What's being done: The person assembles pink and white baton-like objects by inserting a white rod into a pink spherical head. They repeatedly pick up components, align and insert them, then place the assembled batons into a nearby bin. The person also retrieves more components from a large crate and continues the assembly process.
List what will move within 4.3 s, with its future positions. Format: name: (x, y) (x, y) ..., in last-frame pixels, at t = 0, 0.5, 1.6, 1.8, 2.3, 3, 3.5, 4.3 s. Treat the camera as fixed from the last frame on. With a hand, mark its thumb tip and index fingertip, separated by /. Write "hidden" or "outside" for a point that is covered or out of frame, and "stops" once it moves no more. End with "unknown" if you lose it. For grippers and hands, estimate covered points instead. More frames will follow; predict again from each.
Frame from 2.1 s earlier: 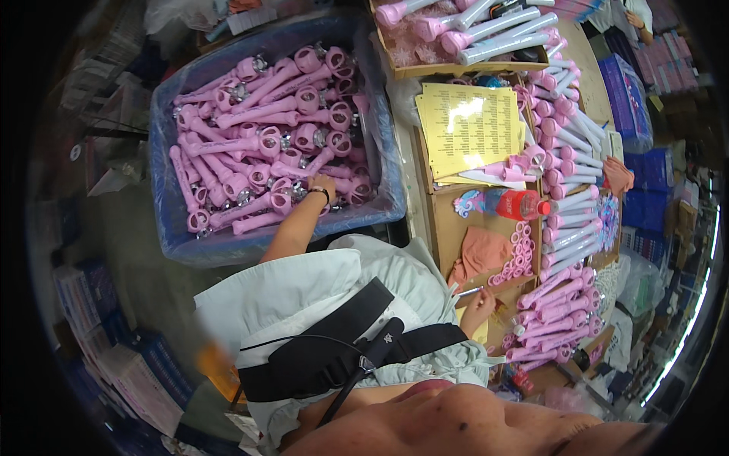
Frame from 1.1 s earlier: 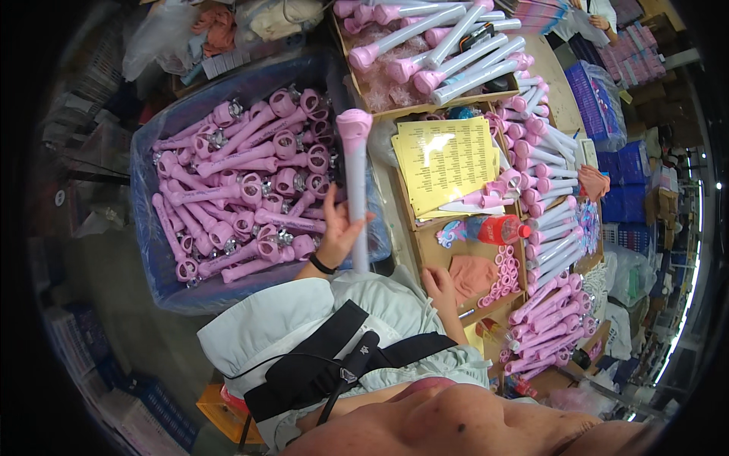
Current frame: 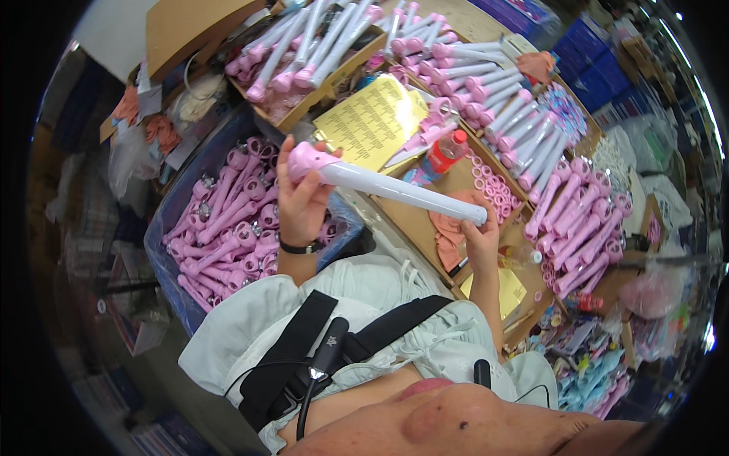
white baton with pink head: (382, 185) (398, 191) (404, 233) (390, 222) (427, 190) (521, 130) hidden hidden
left hand: (312, 174)/(298, 139) (293, 168)/(295, 144) (415, 244)/(425, 209) (370, 189)/(369, 184) (352, 204)/(352, 214) (351, 278)/(347, 275) (322, 300)/(317, 297) (263, 405)/(264, 403)
right hand: (462, 222)/(473, 198) (458, 229)/(476, 199) (407, 238)/(411, 232) (406, 254)/(419, 248) (462, 219)/(473, 211) (496, 138)/(504, 141) (384, 254)/(381, 250) (225, 362)/(213, 360)

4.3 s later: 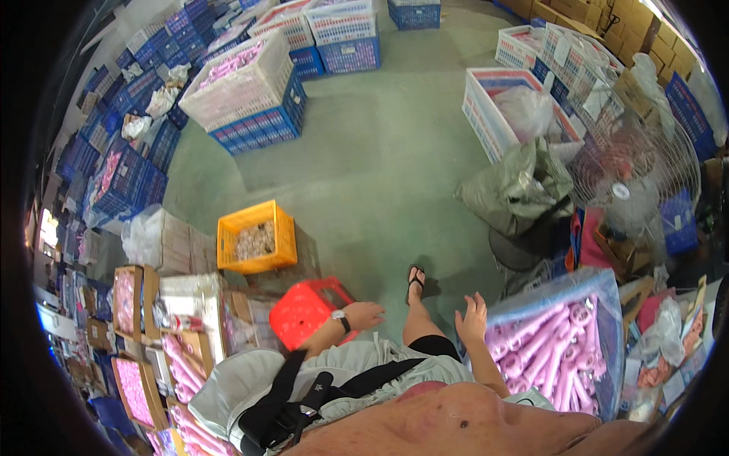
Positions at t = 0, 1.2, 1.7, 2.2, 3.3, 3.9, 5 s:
left hand: (381, 321)/(381, 314) (369, 58)/(367, 59) (360, 52)/(358, 56) outside (353, 0)/(353, 3) (341, 10)/(341, 11) (339, 15)/(336, 16)
right hand: (458, 313)/(469, 298) (418, 75)/(420, 79) (403, 16)/(404, 17) (406, 3)/(407, 4) outside (324, 8)/(321, 10) (333, 4)/(332, 9)

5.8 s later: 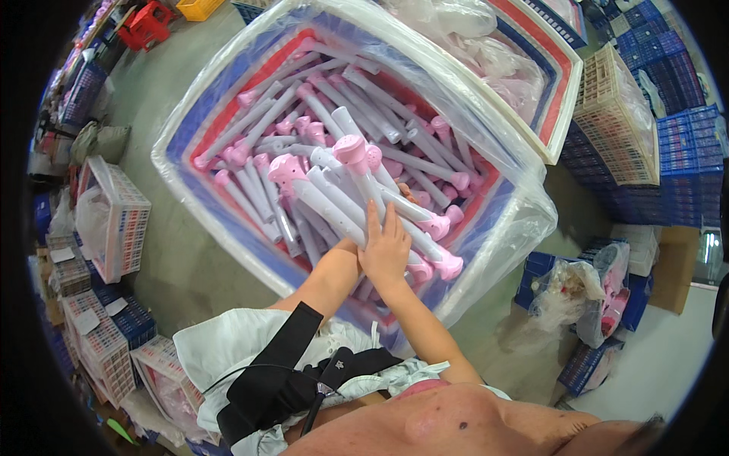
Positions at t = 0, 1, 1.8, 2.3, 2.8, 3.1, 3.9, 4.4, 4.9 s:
bunch of pink and white batons: (359, 207) (237, 198) (176, 198) (168, 204) (163, 221) (171, 212) (212, 232) (213, 230) (214, 208)
left hand: (382, 189)/(404, 184) (277, 185)/(280, 209) (207, 181)/(206, 213) (194, 189)/(199, 216) (194, 184)/(200, 210) (235, 168)/(232, 193) (225, 170)/(212, 213) (233, 159)/(218, 199) (246, 168)/(257, 188)
right hand: (362, 241)/(374, 200) (254, 260)/(250, 220) (278, 141)/(275, 136) (282, 124)/(279, 121) (264, 129)/(265, 117) (202, 208)/(224, 178) (384, 213)/(396, 179) (379, 186)/(384, 169) (232, 194)/(255, 160)

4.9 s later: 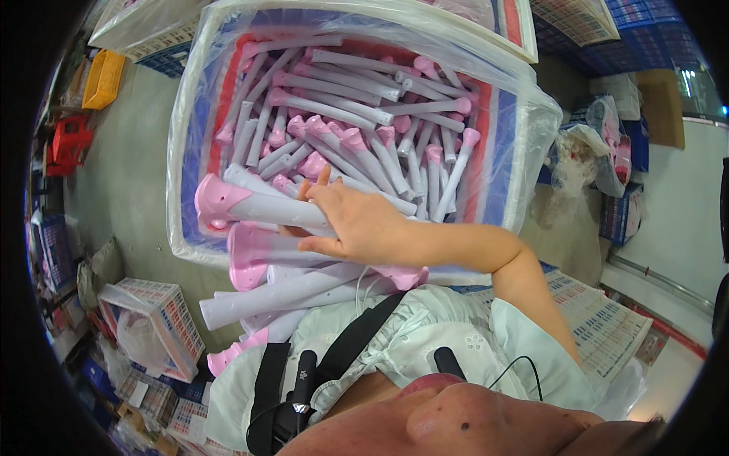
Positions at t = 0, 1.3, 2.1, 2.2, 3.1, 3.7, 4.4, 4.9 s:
bunch of pink and white batons: (302, 262) (312, 250) (313, 243) (312, 244) (267, 266) (276, 268) (284, 279) (274, 263)
left hand: (298, 205)/(329, 218) (293, 224)/(312, 203) (271, 221)/(298, 204) (273, 222)/(299, 201) unknown
right hand: (316, 240)/(314, 195) (450, 163)/(460, 152) (426, 107)/(426, 81) (422, 107)/(424, 83) (316, 287)/(296, 251) (270, 325)/(246, 285) (327, 102)/(317, 76) (350, 116)/(341, 80)

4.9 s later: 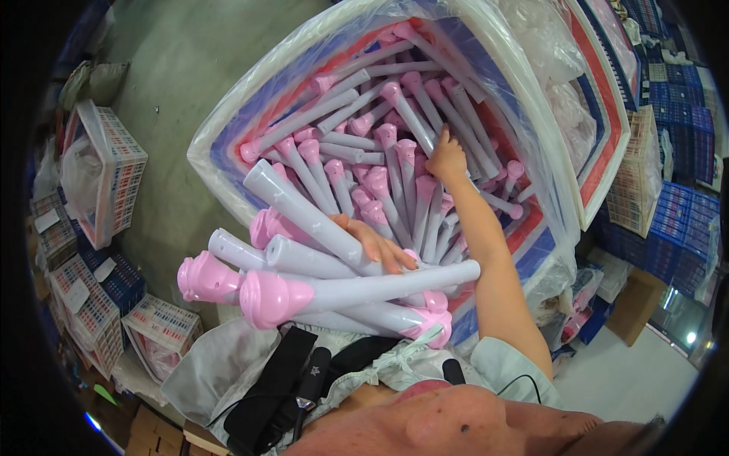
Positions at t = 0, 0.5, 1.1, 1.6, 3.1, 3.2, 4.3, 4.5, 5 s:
bunch of pink and white batons: (330, 277) (326, 290) (336, 298) (358, 258) (350, 251) (358, 250) (182, 421) (131, 390) (50, 273)
left hand: (347, 214)/(372, 261) (355, 213)/(386, 264) (373, 211)/(412, 269) (364, 189)/(411, 243) (362, 199)/(407, 231) (356, 199)/(401, 227) (139, 377)/(135, 405) (105, 346)/(92, 354) (52, 264)/(40, 249)
right hand: (433, 160)/(450, 127) (464, 280)/(468, 194) (408, 386)/(390, 317) (460, 146)/(491, 119) (538, 277)/(524, 222) (494, 329)/(496, 244) (240, 436)/(184, 436) (168, 407)/(127, 405) unknown

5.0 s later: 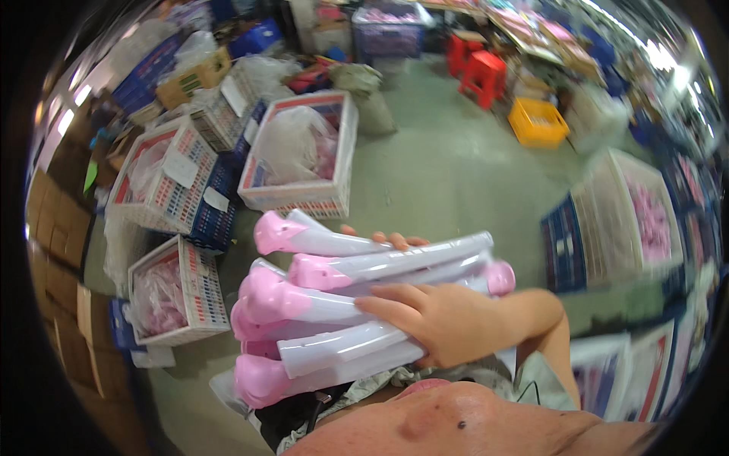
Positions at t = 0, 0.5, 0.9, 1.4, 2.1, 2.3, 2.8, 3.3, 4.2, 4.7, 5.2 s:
bunch of pink and white batons: (359, 302) (452, 114) (468, 49) (489, 19) outside outside outside outside (409, 9) (403, 19) (403, 22)
left hand: (342, 277)/(342, 234) (448, 106)/(451, 81) (470, 49)/(477, 38) (484, 21)/(485, 14) outside outside outside outside (403, 17)/(400, 19) (398, 25)/(395, 26) (405, 25)/(404, 27)
right hand: (421, 356)/(370, 300) (507, 124)/(488, 98) (504, 68)/(484, 42) (506, 33)/(493, 14) (477, 4)/outside outside outside outside outside/(401, 2) (400, 13)/(393, 17) (395, 19)/(387, 21)

